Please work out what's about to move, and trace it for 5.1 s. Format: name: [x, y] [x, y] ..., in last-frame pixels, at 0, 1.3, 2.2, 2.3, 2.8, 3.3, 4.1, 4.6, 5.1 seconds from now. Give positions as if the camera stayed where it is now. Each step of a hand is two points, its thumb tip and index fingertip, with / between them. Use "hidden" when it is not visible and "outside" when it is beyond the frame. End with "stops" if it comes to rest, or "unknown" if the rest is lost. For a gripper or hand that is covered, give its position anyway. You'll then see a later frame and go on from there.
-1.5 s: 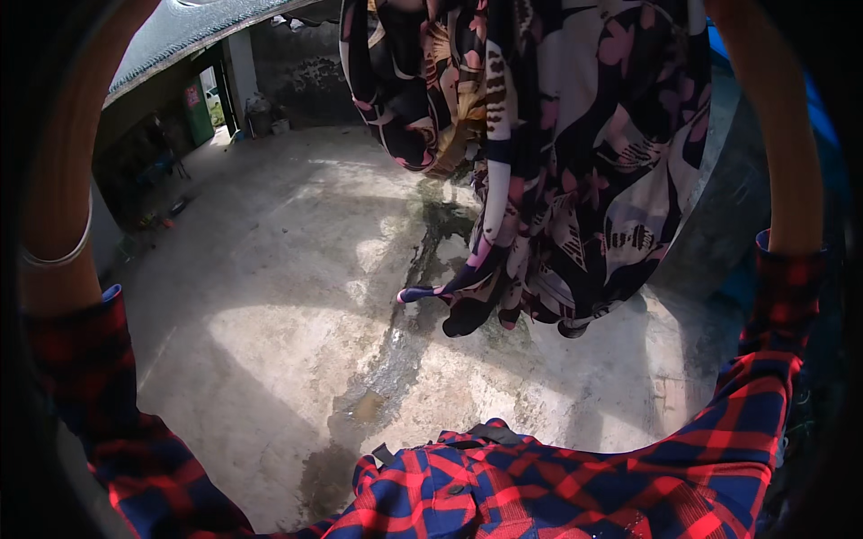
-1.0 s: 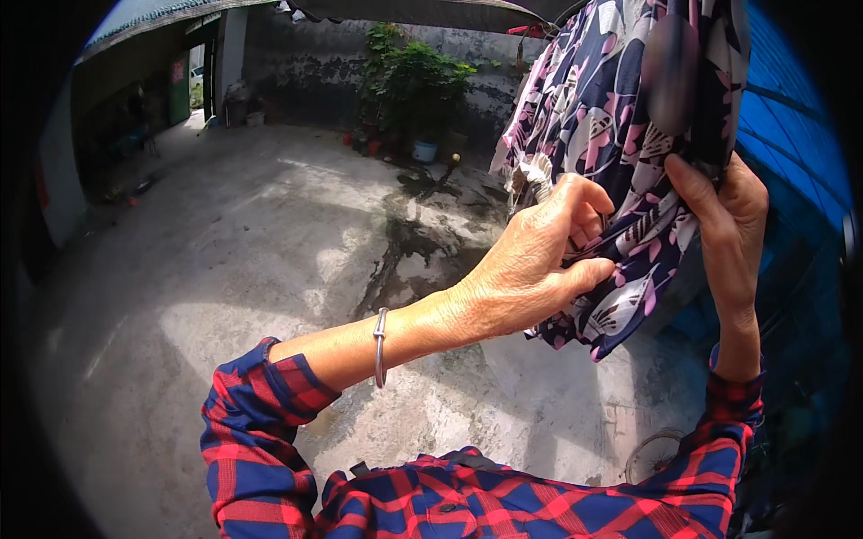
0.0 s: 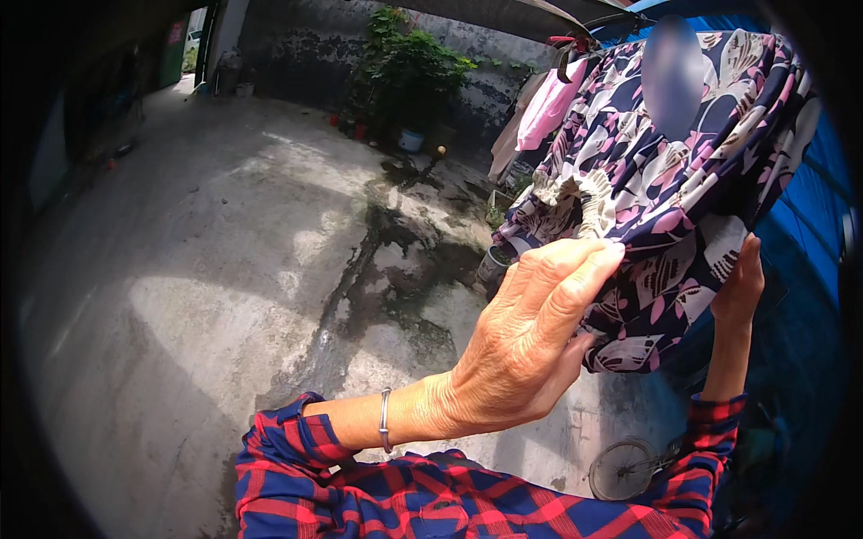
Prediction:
dark floral garment: [661, 195] [571, 182] stops
left hand: [567, 336]/[607, 258] [245, 320]/[238, 305] [209, 203]/[210, 195] [214, 192]/[214, 184] [216, 150]/[216, 146] [194, 133]/[193, 130] [188, 115]/[184, 118] [167, 111]/[164, 113] [158, 108]/[156, 110]
right hand: [752, 239]/[723, 232] [340, 338]/[346, 330] [268, 239]/[275, 238] [270, 231]/[275, 230] [257, 176]/[262, 174] [236, 153]/[239, 153] [220, 123]/[221, 123] [197, 117]/[198, 117] [185, 112]/[187, 112]

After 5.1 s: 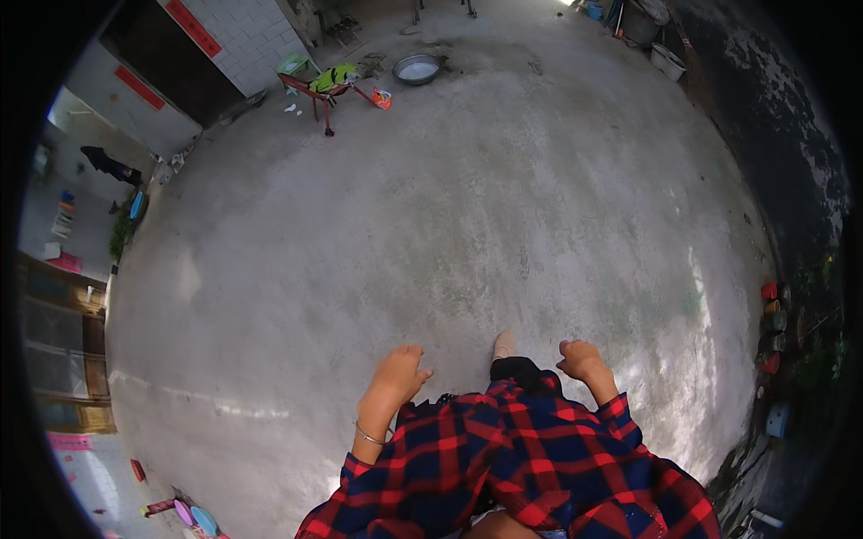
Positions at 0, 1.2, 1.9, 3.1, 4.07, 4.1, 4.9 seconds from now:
orange detergent bag: [382, 98] [382, 98] [382, 98] [390, 106] [392, 116] [390, 115] [397, 124]
left hand: [428, 372]/[420, 354] [384, 65]/[381, 66] [350, 41]/[346, 43] [366, 72]/[362, 79] [357, 59]/[353, 63] [356, 56]/[353, 60] [365, 6]/[365, 5]
right hand: [557, 366]/[565, 354] [476, 82]/[480, 80] [406, 37]/[409, 38] [385, 88]/[383, 90] [383, 85]/[380, 86] [383, 83]/[381, 84] [423, 35]/[424, 37]

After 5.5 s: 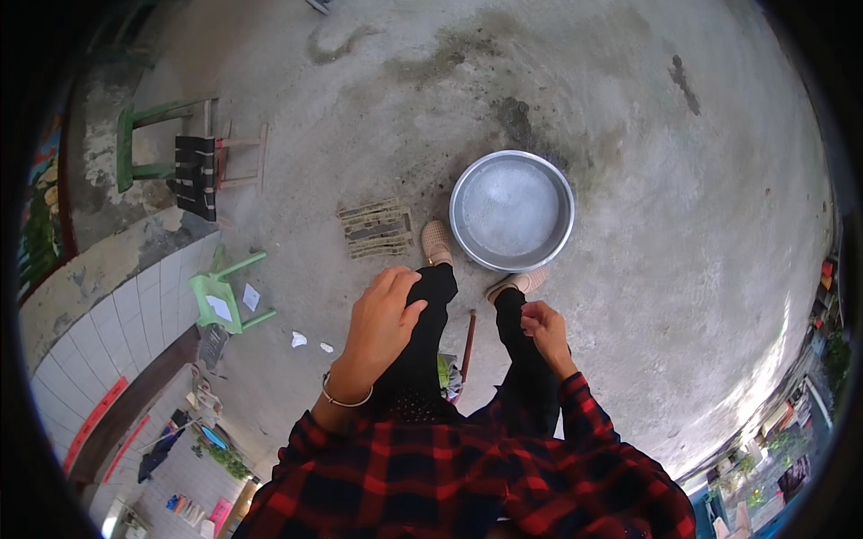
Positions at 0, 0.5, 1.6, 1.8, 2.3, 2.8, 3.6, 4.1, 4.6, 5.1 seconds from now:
sheer beige sock: hidden hidden hidden hidden hidden hidden [553, 345] [548, 329] [547, 315] [550, 297]
left hand: [422, 307]/[417, 280] [493, 251]/[501, 238] [354, 368]/[352, 363] [347, 375]/[345, 370] [349, 379]/[348, 376] [347, 396]/[346, 394] [506, 454]/[520, 452] [539, 340]/[541, 334] [519, 322]/[522, 314] [515, 337]/[510, 323]
right hand: [525, 318]/[524, 310] [540, 277]/[546, 265] [471, 336]/[474, 329] [478, 338]/[482, 330] [477, 343]/[480, 335] [478, 376]/[478, 365] [520, 352]/[526, 346] [509, 343]/[517, 341] [511, 333]/[521, 334] [519, 324]/[518, 321]

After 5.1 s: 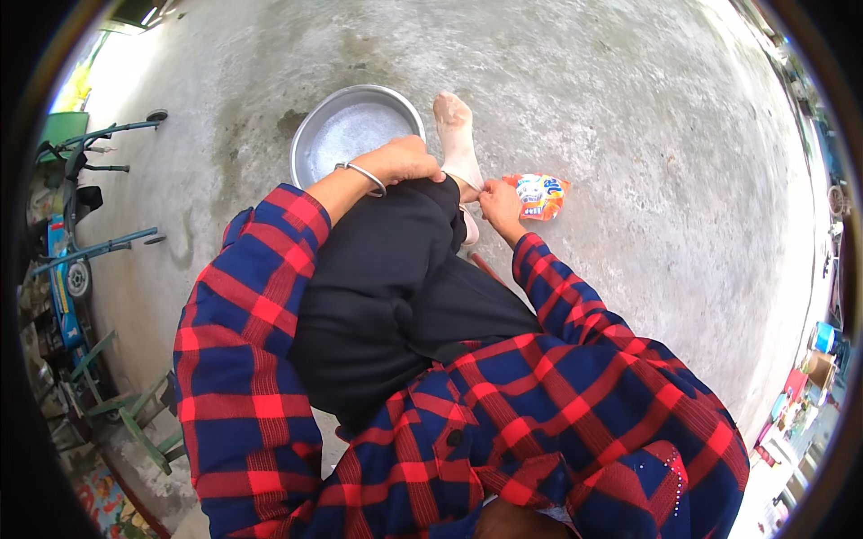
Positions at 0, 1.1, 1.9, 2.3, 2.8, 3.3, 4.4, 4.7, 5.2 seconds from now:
sheer beige sock: [457, 137] [492, 130] [496, 123] [491, 110] outside [563, 144] [610, 206] [612, 207] [612, 216]
left hand: [436, 179]/[416, 180] [454, 187]/[436, 171] [451, 181]/[435, 172] [447, 178]/[436, 169] [451, 188]/[447, 181] [370, 173]/[371, 170] [230, 388]/[224, 375] [249, 383]/[244, 372] [296, 355]/[298, 350]
right hand: [484, 193]/[481, 195] [491, 103]/[496, 105] [492, 91]/[496, 90] [501, 61]/[503, 68] outside [566, 110]/[569, 126] [617, 164]/[617, 176] [618, 170]/[618, 180] [619, 175]/[620, 189]

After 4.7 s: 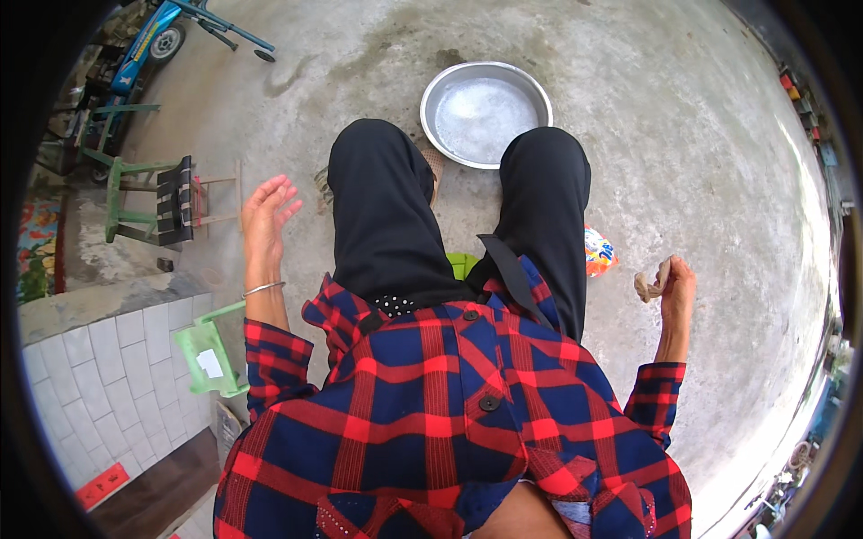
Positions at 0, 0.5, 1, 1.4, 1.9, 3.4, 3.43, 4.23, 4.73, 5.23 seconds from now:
small woven folding stool: [324, 186] [324, 186] [350, 179] [333, 224] [270, 260] stops
sheer beige sock: [653, 283] [650, 287] [672, 299] [671, 295] [703, 251] hidden hidden hidden hidden hidden
sheer beige sock: hidden hidden hidden hidden hidden [485, 93] [486, 94] [483, 98] [499, 91] [495, 117]
left hand: [282, 187]/[283, 177] [321, 215]/[322, 215] [345, 207]/[345, 210] [314, 243]/[313, 245] [273, 115]/[280, 102] [492, 146]/[488, 139] [496, 146]/[492, 141] [488, 147]/[480, 136] [470, 134]/[471, 137] [475, 170]/[472, 170]
right hand: [674, 258]/[669, 265] [674, 260]/[668, 270] [691, 267]/[690, 281] [692, 259]/[690, 271] [722, 199]/[722, 224] [549, 117]/[555, 125] [551, 124]/[558, 132] [570, 130]/[585, 122] [590, 131]/[603, 127] [577, 146]/[591, 140]

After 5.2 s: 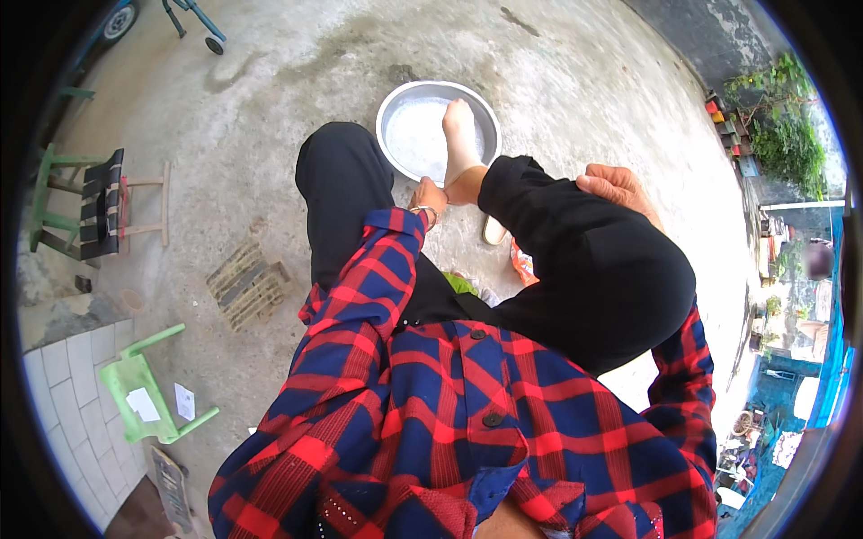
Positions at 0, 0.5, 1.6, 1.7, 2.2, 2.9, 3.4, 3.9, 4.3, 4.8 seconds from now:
sheer beige sock: hidden hidden hidden hidden hidden hidden [654, 207] [570, 178] [539, 140] [520, 113]
sheer beige sock: [460, 137] [434, 125] [430, 131] [426, 125] [421, 115] [401, 83] [425, 42] [535, 92] [483, 61] [479, 66]
left hand: [434, 188]/[431, 188] [411, 145]/[415, 144] [422, 100]/[412, 104] [415, 90]/[406, 95] [401, 68]/[403, 76] [363, 33]/[368, 42] outside [504, 17]/[523, 24] [439, 5]/[449, 9] [433, 32]/[433, 37]
right hand: [587, 179]/[589, 174] [583, 191]/[589, 199] [568, 183]/[596, 202] [567, 183]/[596, 200] [567, 184]/[590, 202] [566, 194]/[579, 209] [631, 161]/[632, 164] [542, 136]/[526, 126] [524, 110]/[517, 99] [519, 85]/[518, 82]

